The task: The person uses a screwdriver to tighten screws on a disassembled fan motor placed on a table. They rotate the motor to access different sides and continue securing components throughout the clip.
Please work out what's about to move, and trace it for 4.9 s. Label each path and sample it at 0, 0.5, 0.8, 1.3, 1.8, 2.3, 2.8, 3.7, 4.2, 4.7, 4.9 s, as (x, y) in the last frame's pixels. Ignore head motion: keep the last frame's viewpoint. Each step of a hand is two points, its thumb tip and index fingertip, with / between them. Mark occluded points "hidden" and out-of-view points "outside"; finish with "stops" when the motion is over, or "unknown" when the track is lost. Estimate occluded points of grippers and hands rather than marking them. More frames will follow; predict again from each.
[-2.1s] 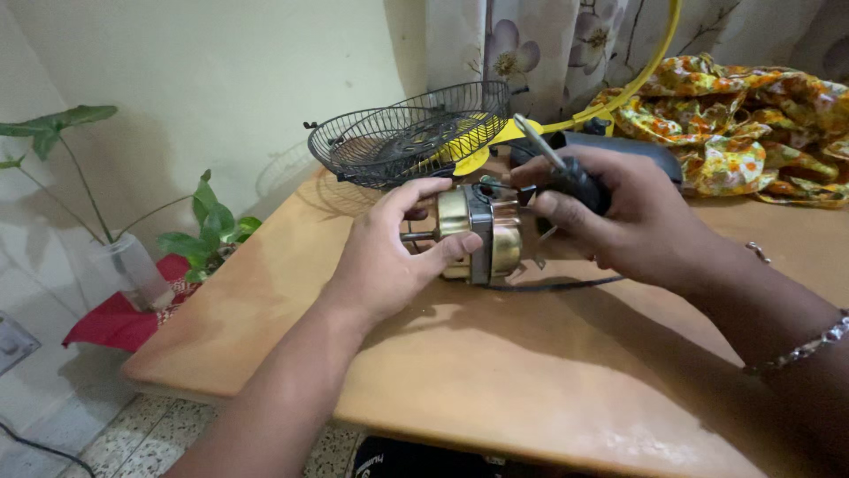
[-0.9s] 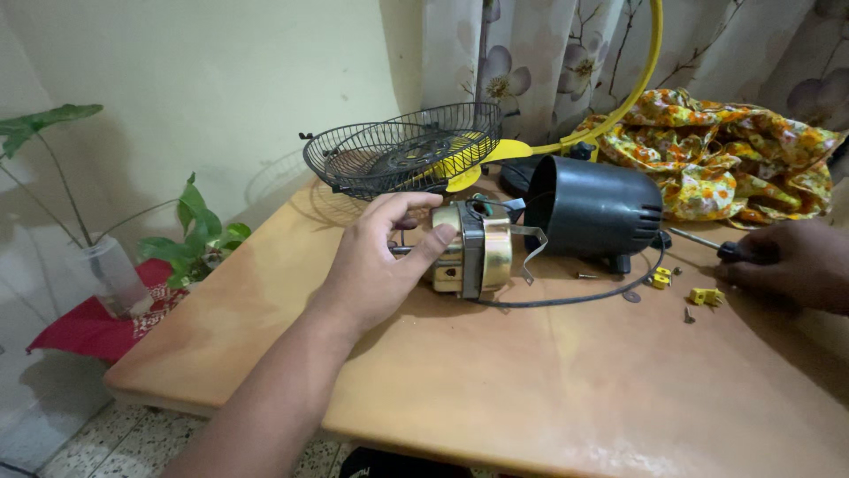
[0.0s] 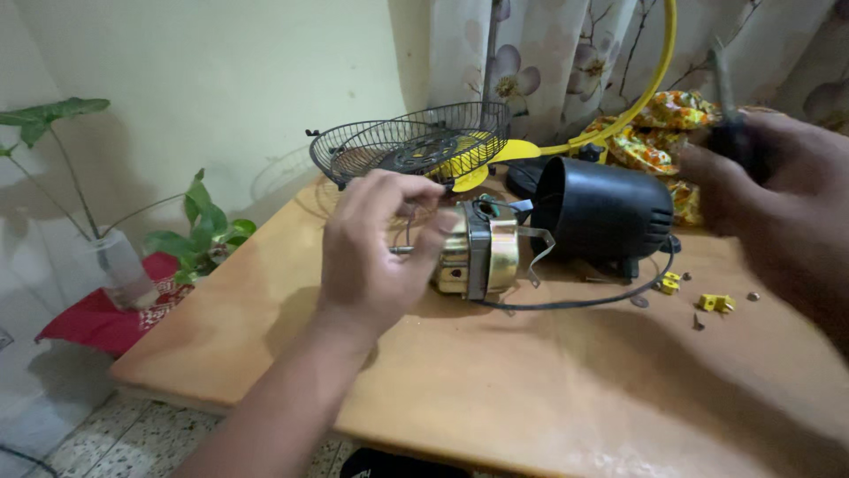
black-handled screwdriver: (732, 133) (504, 189) (507, 195) (516, 203) (519, 205) (549, 209) (523, 221) (539, 197) stops
left hand: (458, 214)/(432, 194) (480, 227)/(477, 183) (478, 234)/(480, 204) (474, 233)/(465, 223) (475, 233)/(464, 224) (441, 215)/(443, 199) (461, 240)/(456, 224) (460, 247)/(463, 226) (462, 248)/(462, 223) (460, 239)/(457, 222) (456, 243)/(444, 225)
right hand: (695, 168)/(705, 186) (486, 215)/(481, 229) (491, 221)/(491, 234) (493, 242)/(491, 229) (494, 241)/(492, 239) (529, 242)/(532, 230) (510, 250)/(524, 230) (516, 230)/(509, 211) (514, 232)/(510, 214) (515, 230)/(515, 224) (511, 233)/(510, 219)

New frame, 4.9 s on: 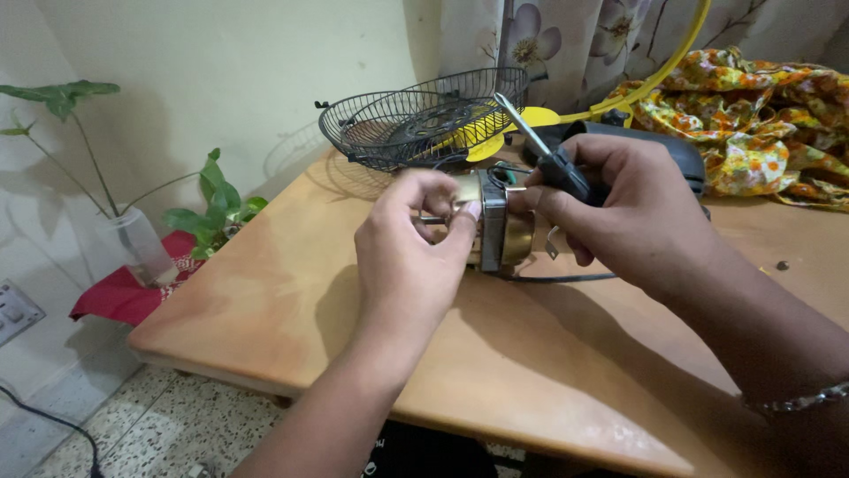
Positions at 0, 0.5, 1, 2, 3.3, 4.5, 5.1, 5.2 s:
black-handled screwdriver: (554, 165) (561, 166) (568, 163) (571, 160) (598, 210) (593, 205) stops
left hand: (468, 214)/(456, 195) (482, 227)/(476, 207) (472, 205)/(465, 203) (472, 206)/(468, 212) (489, 226)/(483, 209) stops
right hand: (527, 202)/(525, 187) (529, 198)/(517, 169) (544, 201)/(545, 195) (546, 195)/(540, 190) (609, 235)/(599, 210) (608, 229)/(591, 190) (612, 221)/(604, 199) (609, 220)/(588, 199)

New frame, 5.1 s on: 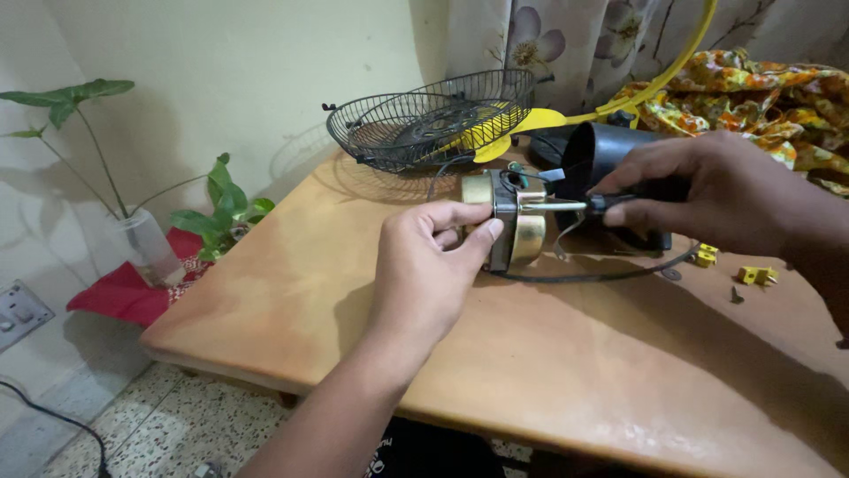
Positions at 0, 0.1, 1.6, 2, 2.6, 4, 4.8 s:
left hand: (497, 226)/(495, 212) (493, 222)/(491, 210) (484, 225)/(485, 213) (486, 225)/(486, 212) (484, 225)/(482, 213) stops
right hand: (619, 221)/(611, 199) (616, 220)/(594, 199) (613, 226)/(611, 225) (608, 244)/(612, 206) (604, 234)/(598, 211) (618, 239)/(628, 201) (605, 231)/(608, 205)

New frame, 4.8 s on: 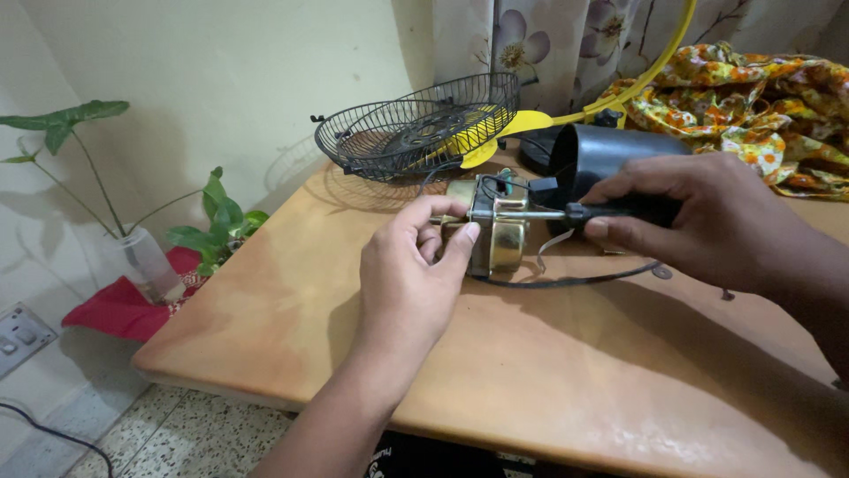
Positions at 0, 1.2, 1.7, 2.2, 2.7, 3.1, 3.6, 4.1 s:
right hand: (591, 234)/(594, 207) (592, 245)/(586, 224) (593, 240)/(583, 201) (585, 243)/(592, 211) (587, 236)/(582, 237) (597, 257)/(594, 215) (579, 231)/(587, 222) (595, 254)/(589, 202)

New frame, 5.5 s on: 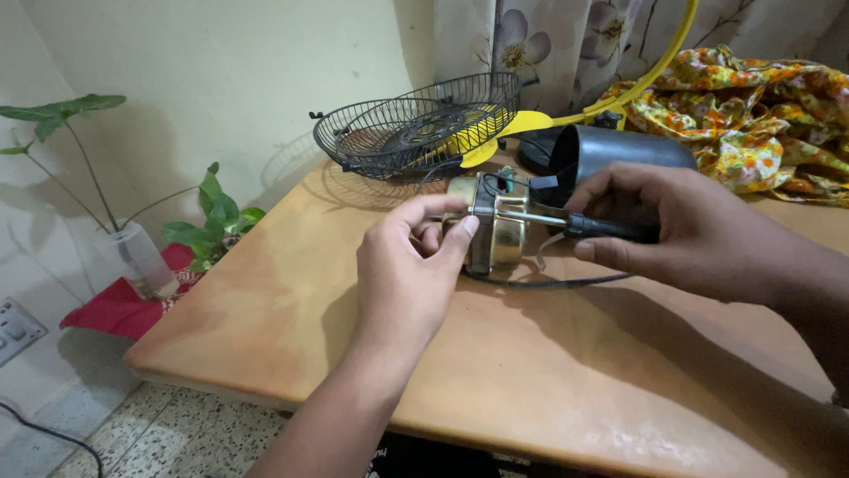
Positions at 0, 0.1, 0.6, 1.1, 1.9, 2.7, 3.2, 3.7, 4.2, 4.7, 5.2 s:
right hand: (581, 254)/(571, 224) (576, 254)/(574, 221) (575, 256)/(577, 206) (581, 228)/(588, 238) (600, 221)/(596, 224) (595, 226)/(575, 215) (597, 212)/(598, 241) (584, 234)/(584, 206) (580, 212)/(596, 251) (595, 223)/(589, 233) (587, 238)/(595, 201)

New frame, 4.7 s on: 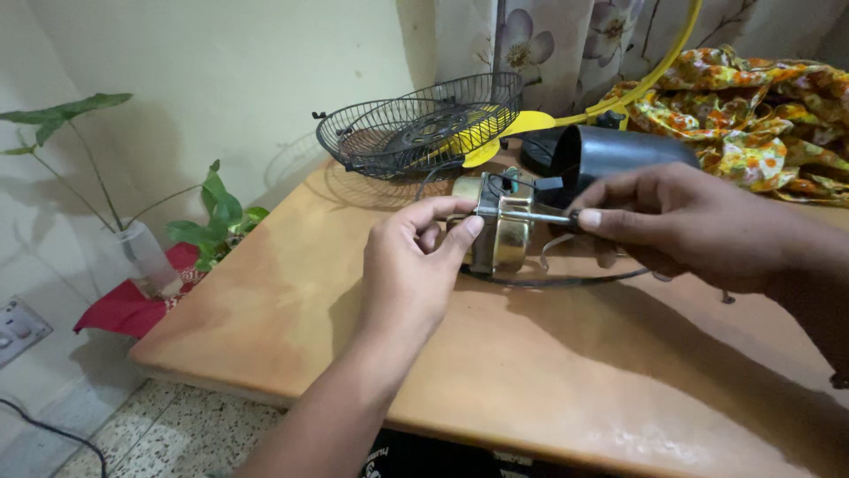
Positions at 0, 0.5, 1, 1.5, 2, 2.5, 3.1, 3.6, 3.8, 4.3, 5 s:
black-handled screwdriver: (577, 220) (579, 211) (572, 220) (576, 215) (575, 210) (640, 154) (681, 110) (635, 148) (695, 104) (726, 96) (637, 147)
brass-colored fan motor: (492, 224) (489, 224) (485, 224) (488, 225) (486, 222) (486, 224) (492, 220) (495, 219) (504, 203) (534, 207) (520, 210)
left hand: (476, 226)/(472, 210) (476, 225)/(470, 208) (471, 225)/(470, 211) (471, 223)/(468, 205) (473, 219)/(471, 215) (470, 214)/(424, 177) (495, 264)/(484, 125) (522, 219)/(468, 141) (525, 210)/(479, 123) (559, 281)/(502, 116) (531, 248)/(487, 136)
right hand: (596, 222)/(590, 232) (588, 236)/(596, 200) (577, 209)/(597, 241) (591, 250)/(593, 201) (583, 239)/(589, 200) (641, 175)/(653, 150) (674, 135)/(691, 119) (580, 210)/(590, 177) (609, 159)/(598, 157) (623, 167)/(675, 132) (571, 212)/(583, 194)

